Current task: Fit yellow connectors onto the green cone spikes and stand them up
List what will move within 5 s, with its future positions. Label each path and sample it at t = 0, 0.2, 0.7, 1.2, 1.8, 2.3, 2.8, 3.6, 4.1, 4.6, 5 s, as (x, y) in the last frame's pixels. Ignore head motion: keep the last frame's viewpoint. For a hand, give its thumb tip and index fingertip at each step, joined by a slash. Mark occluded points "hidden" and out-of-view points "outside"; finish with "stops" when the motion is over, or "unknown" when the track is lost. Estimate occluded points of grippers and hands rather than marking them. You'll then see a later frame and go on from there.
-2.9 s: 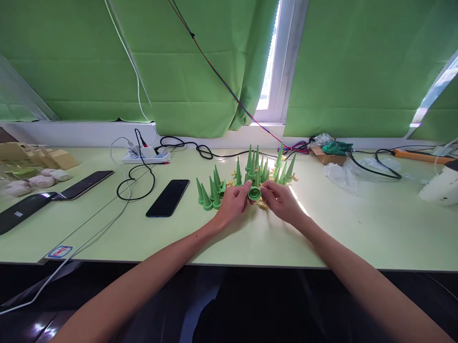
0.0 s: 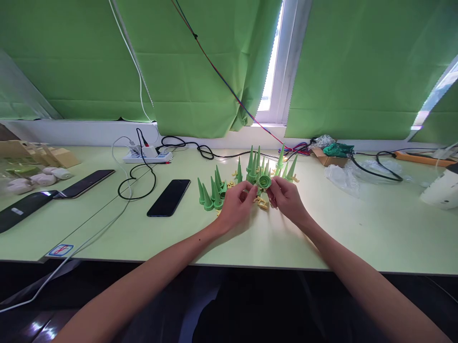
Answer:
green cone spike: (263, 183) (260, 187) (262, 190) (259, 187) (257, 187) stops
left hand: (259, 187)/(254, 197) (252, 182)/(256, 204) (255, 186)/(258, 205) (262, 192)/(258, 194) (259, 194)/(256, 191) (260, 194)/(255, 190) (260, 195)/(254, 190) (261, 196)/(254, 189) (263, 199)/(259, 189) (258, 191)/(259, 185) (257, 191)/(259, 187)
right hand: (269, 180)/(272, 194) (265, 183)/(270, 197) (266, 184)/(274, 198) (267, 183)/(273, 197) (263, 186)/(271, 200) (262, 185)/(271, 200) (262, 186)/(271, 200) (263, 186)/(272, 200) (261, 186)/(271, 202) (261, 185)/(268, 198) (261, 187)/(263, 196)

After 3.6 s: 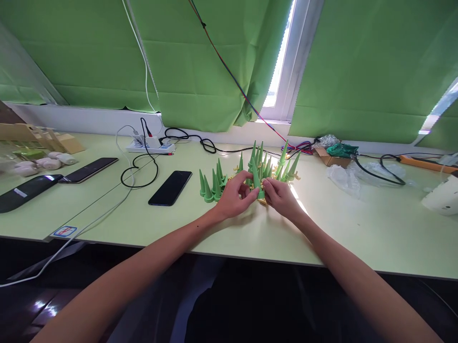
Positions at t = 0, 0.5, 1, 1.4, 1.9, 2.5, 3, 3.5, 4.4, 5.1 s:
left hand: (260, 190)/(254, 184) (262, 193)/(259, 183) (258, 186)/(259, 180) (257, 186)/(259, 182) (253, 174)/(256, 200) (262, 186)/(254, 197) (263, 190)/(253, 193) (261, 180)/(254, 190) (259, 178)/(256, 203) (261, 182)/(256, 200)
right hand: (263, 181)/(271, 195) (261, 181)/(270, 197) (261, 179)/(267, 194) (261, 181)/(262, 191) (265, 179)/(264, 188) (266, 179)/(271, 191) (266, 178)/(273, 192) (270, 175)/(274, 189) (265, 179)/(270, 192) (266, 179)/(273, 193)

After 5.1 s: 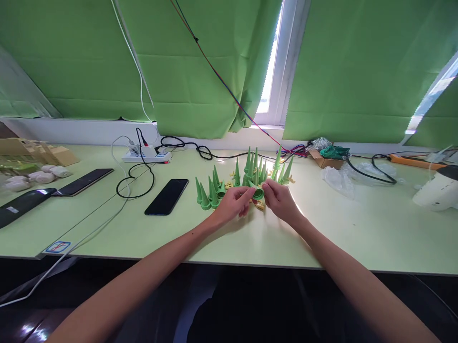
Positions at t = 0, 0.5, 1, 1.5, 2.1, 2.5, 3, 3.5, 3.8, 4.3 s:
left hand: (256, 188)/(253, 206) (258, 192)/(251, 205) (261, 195)/(252, 204) (262, 199)/(254, 201) (262, 203)/(256, 194) (260, 201)/(258, 192) (250, 182)/(248, 204) (253, 184)/(253, 206) (259, 192)/(249, 203) (263, 196)/(249, 197)

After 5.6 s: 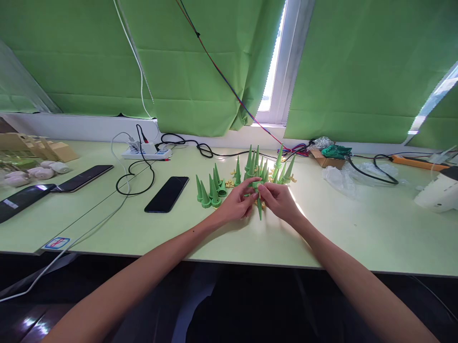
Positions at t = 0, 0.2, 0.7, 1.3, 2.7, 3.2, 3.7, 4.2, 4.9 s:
green cone spike: (258, 197) (258, 198) (261, 201) (259, 202) (255, 198) (254, 205) stops
small yellow connector: hidden hidden hidden hidden (270, 202) (270, 200) (270, 198) (269, 196) (261, 186)
left hand: (263, 193)/(263, 181) (263, 194)/(263, 181) (264, 200)/(265, 180) (265, 200)/(265, 185) (260, 201)/(260, 186) (256, 212)/(263, 194) (257, 209)/(262, 196) stops
right hand: (258, 187)/(267, 202) (257, 188)/(269, 202) (260, 186)/(270, 201) (257, 190)/(268, 204) (267, 179)/(276, 193) (269, 190)/(272, 195) (266, 195)/(269, 197) (267, 196)/(267, 197) (264, 184)/(263, 191)

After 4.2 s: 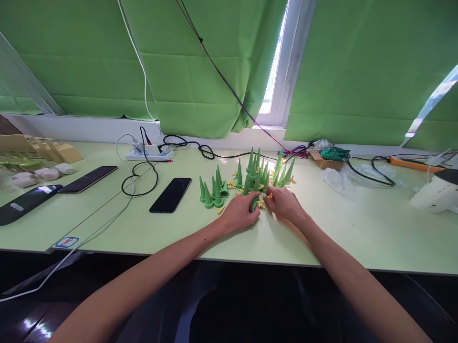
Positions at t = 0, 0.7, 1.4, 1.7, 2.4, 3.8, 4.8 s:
green cone spike: (254, 207) (255, 206) (255, 207) (255, 207) (255, 206) (257, 205) (252, 191)
small yellow connector: (270, 196) (262, 187) (258, 190) (258, 190) stops
left hand: (257, 208)/(263, 196) (260, 208)/(263, 197) (257, 195)/(261, 189) (258, 194)/(260, 192) (259, 198)/(258, 193) (265, 209)/(264, 198) (258, 192)/(253, 179)
right hand: (268, 197)/(268, 198) (265, 186)/(264, 192) (260, 189)/(260, 188) (260, 189)/(260, 189) (263, 185)/(264, 190) (264, 183)/(266, 186) (268, 181)/(269, 188)

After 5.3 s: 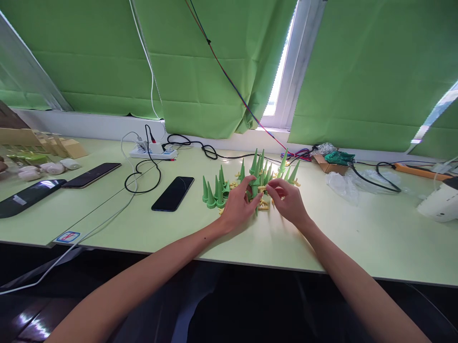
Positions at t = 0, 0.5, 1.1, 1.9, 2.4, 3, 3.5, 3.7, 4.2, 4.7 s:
right hand: (267, 187)/(268, 190) (265, 188)/(265, 189) (266, 186)/(272, 198) (265, 188)/(266, 193) (264, 189)/(266, 191) (266, 187)/(275, 201) (264, 188)/(269, 200) (264, 189)/(269, 200) (263, 190)/(268, 200) (262, 191)/(263, 191)

